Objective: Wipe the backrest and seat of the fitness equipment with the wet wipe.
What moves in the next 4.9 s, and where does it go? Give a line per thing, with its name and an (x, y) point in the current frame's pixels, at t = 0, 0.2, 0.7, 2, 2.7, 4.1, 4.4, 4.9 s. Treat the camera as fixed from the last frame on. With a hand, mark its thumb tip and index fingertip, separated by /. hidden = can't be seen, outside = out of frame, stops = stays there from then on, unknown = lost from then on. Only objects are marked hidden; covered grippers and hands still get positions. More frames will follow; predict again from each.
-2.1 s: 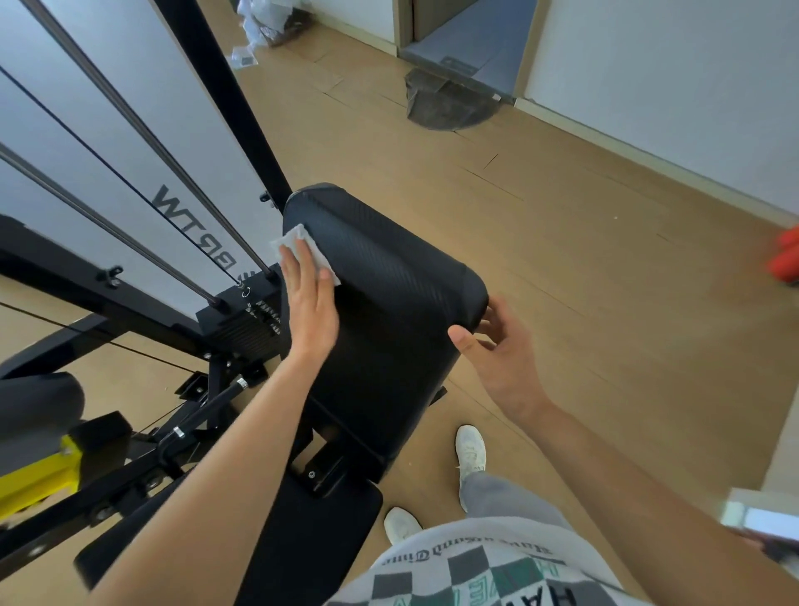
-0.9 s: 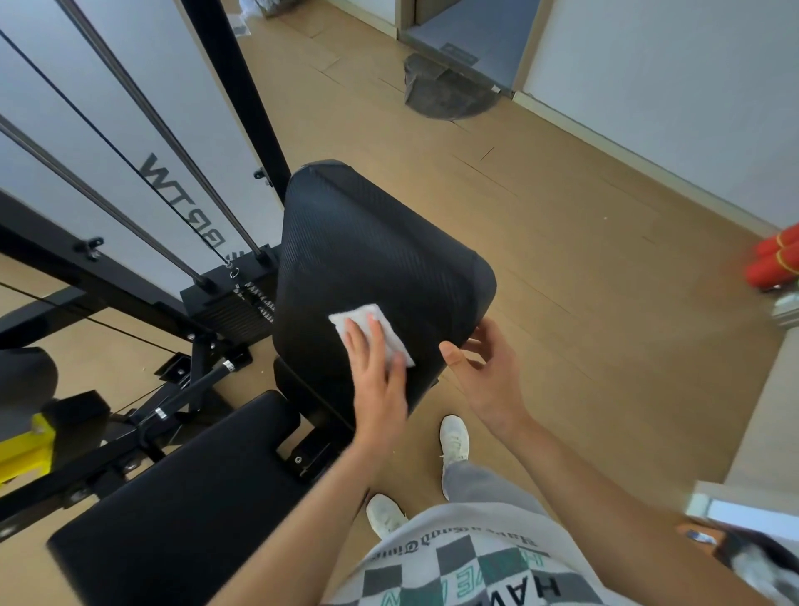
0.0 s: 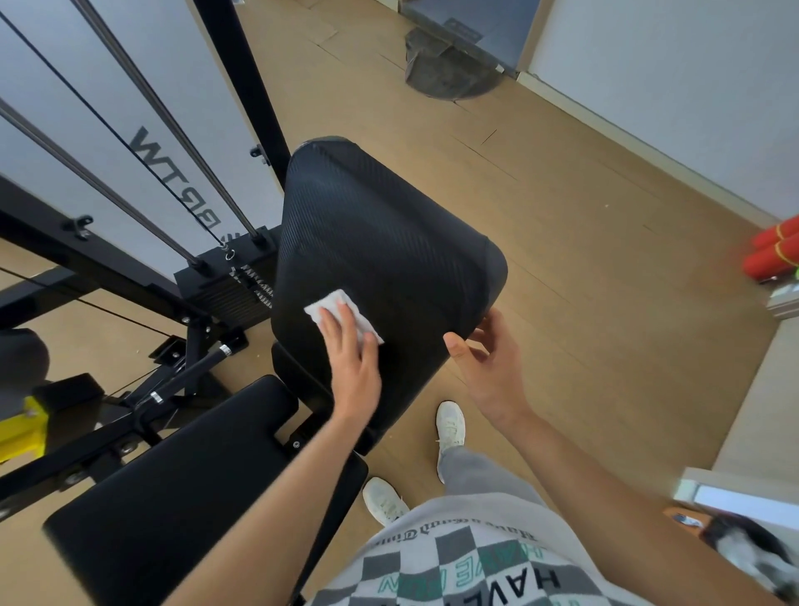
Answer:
white wet wipe: (343, 317) (384, 369) (294, 293) (349, 387) (293, 341) (366, 434) (320, 422) (334, 423)
left hand: (370, 330)/(340, 297) (418, 385)/(384, 346) (319, 296)/(291, 275) (375, 392)/(343, 370) (309, 343)/(286, 330) (365, 435)/(358, 412) (332, 422)/(322, 409) (347, 426)/(340, 420)
right hand: (447, 330)/(465, 307) (445, 330)/(465, 307) (449, 330)/(463, 309) (406, 385)/(420, 368) (403, 387)/(420, 365) (374, 434)/(381, 449) (332, 432)/(328, 431) (349, 423)/(342, 417)

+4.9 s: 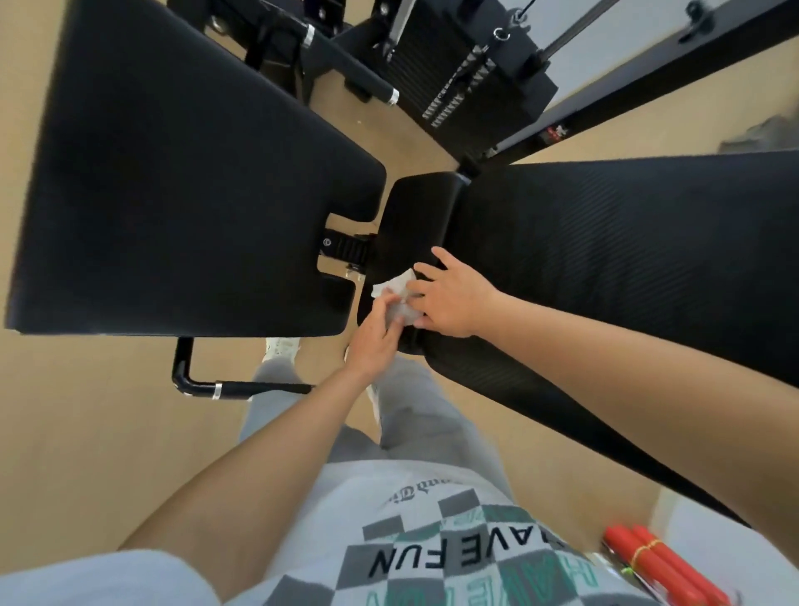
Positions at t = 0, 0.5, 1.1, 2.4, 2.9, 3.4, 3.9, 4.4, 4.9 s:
white wet wipe: (398, 296) (421, 228) (392, 272) (403, 228) (383, 325) (299, 370) (233, 393) (267, 395) (262, 395)
left hand: (403, 312)/(399, 297) (418, 252)/(419, 238) (395, 289)/(387, 277) (406, 252)/(393, 236) (381, 334)/(379, 334) (289, 375)/(290, 376) (220, 408)/(220, 410) (260, 406)/(264, 402) (250, 406)/(253, 401)
right hand: (415, 320)/(408, 302) (438, 240)/(447, 224) (418, 271)/(416, 259) (421, 232)/(427, 213) (395, 319)/(395, 310) (314, 357)/(314, 350) (243, 367)/(241, 362) (274, 381)/(266, 377) (269, 386)/(257, 377)

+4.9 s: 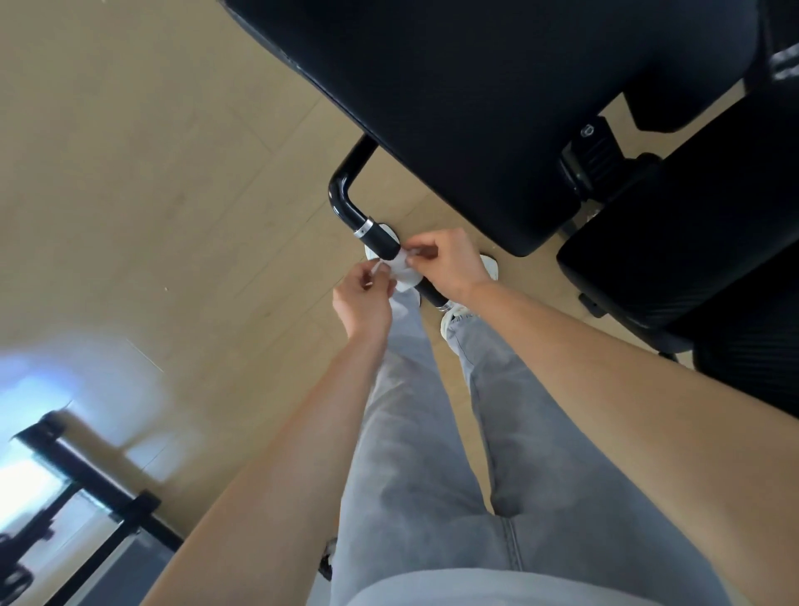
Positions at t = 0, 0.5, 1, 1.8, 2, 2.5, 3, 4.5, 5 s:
white wet wipe: (401, 267) (424, 287) (449, 226) (384, 240) (392, 237) (367, 216) (395, 255) (381, 233) (456, 257)
left hand: (382, 270)/(389, 267) (403, 288)/(413, 290) (373, 268)/(380, 260) (373, 256)/(377, 258) (382, 271)/(386, 274) (354, 232)/(355, 241) (392, 279)/(392, 280) (371, 260)/(373, 252) (440, 259)/(445, 254)
right hand: (414, 261)/(406, 245) (432, 285)/(425, 265) (460, 239)/(466, 239) (403, 248)/(397, 247) (399, 254)/(398, 252) (384, 231)/(373, 225) (416, 265)/(415, 267) (399, 241)/(391, 216) (472, 268)/(465, 262)

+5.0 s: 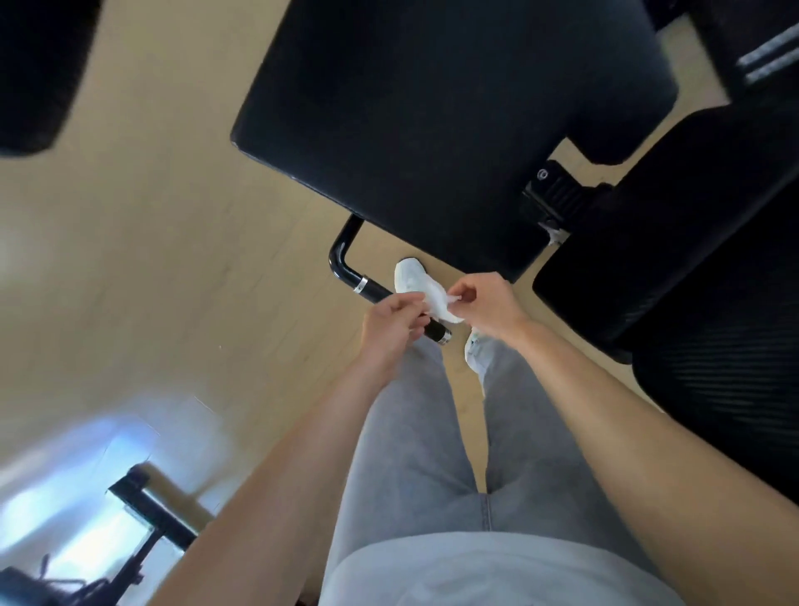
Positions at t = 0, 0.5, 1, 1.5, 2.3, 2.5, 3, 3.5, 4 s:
white wet wipe: (437, 301) (529, 139) outside outside outside outside outside outside outside
left hand: (421, 305)/(426, 300) (525, 128)/(516, 125) outside outside outside outside outside stops
right hand: (454, 307)/(447, 303) (557, 140)/(554, 128) outside outside outside outside outside outside outside

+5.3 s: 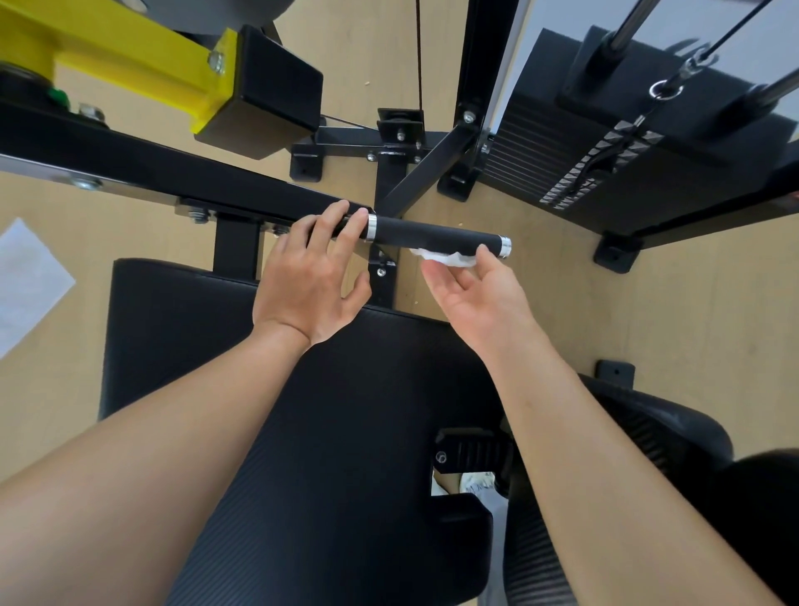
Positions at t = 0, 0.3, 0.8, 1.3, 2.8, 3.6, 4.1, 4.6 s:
white wet wipe: (444, 257) (422, 254) (399, 241) (413, 239) (427, 222) (417, 357) (461, 346) (461, 393)
left hand: (361, 267)/(353, 211) (361, 267)/(353, 211) (360, 269)/(353, 212) (359, 270)/(351, 212) (358, 267)/(352, 210) (346, 307)/(350, 268) (426, 410)/(431, 360) (410, 440)/(415, 399)
right hand: (472, 248)/(455, 252) (475, 226)/(429, 238) (454, 219)/(401, 231) (475, 228)/(422, 231) (416, 267)/(421, 217) (405, 419)/(411, 365) (445, 390)/(458, 341) (450, 441)/(460, 401)

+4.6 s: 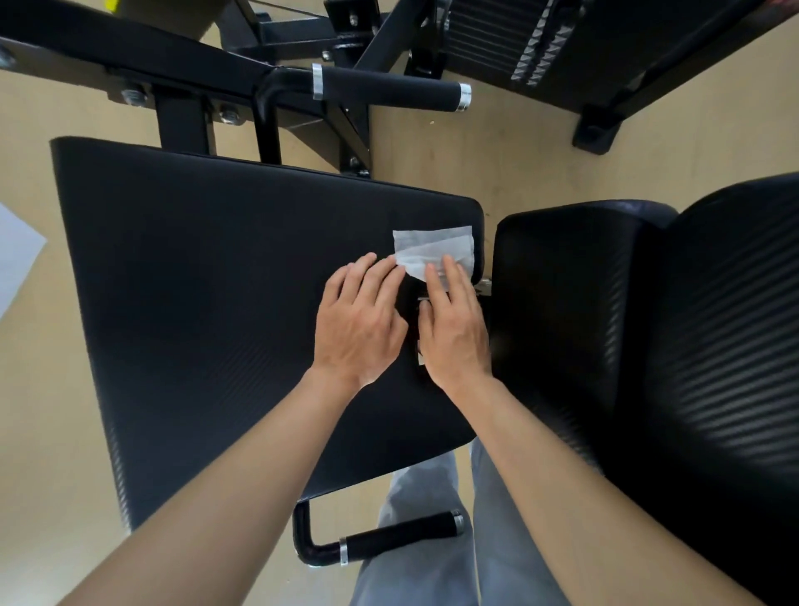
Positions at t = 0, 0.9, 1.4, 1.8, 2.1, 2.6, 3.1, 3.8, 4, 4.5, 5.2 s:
white wet wipe: (434, 254) (407, 269) (394, 197) (387, 238) (375, 267) (336, 200) (322, 289) (311, 289) (314, 285) (207, 217) (165, 227)
left hand: (389, 301)/(390, 264) (379, 337)/(375, 290) (388, 257)/(383, 212) (371, 295)/(366, 260) (354, 304)/(353, 295) (332, 238)/(320, 205) (319, 342)/(300, 304) (310, 346)/(287, 305) (314, 345)/(289, 305) (234, 285)/(185, 242) (188, 289)/(138, 254)
right hand: (429, 304)/(435, 266) (419, 319)/(409, 283) (420, 229)/(402, 195) (407, 273)/(400, 253) (397, 298)/(386, 269) (369, 240)/(352, 197) (345, 330)/(332, 287) (347, 333)/(323, 290) (347, 324)/(322, 284) (250, 269)/(220, 217) (224, 275)/(188, 237)

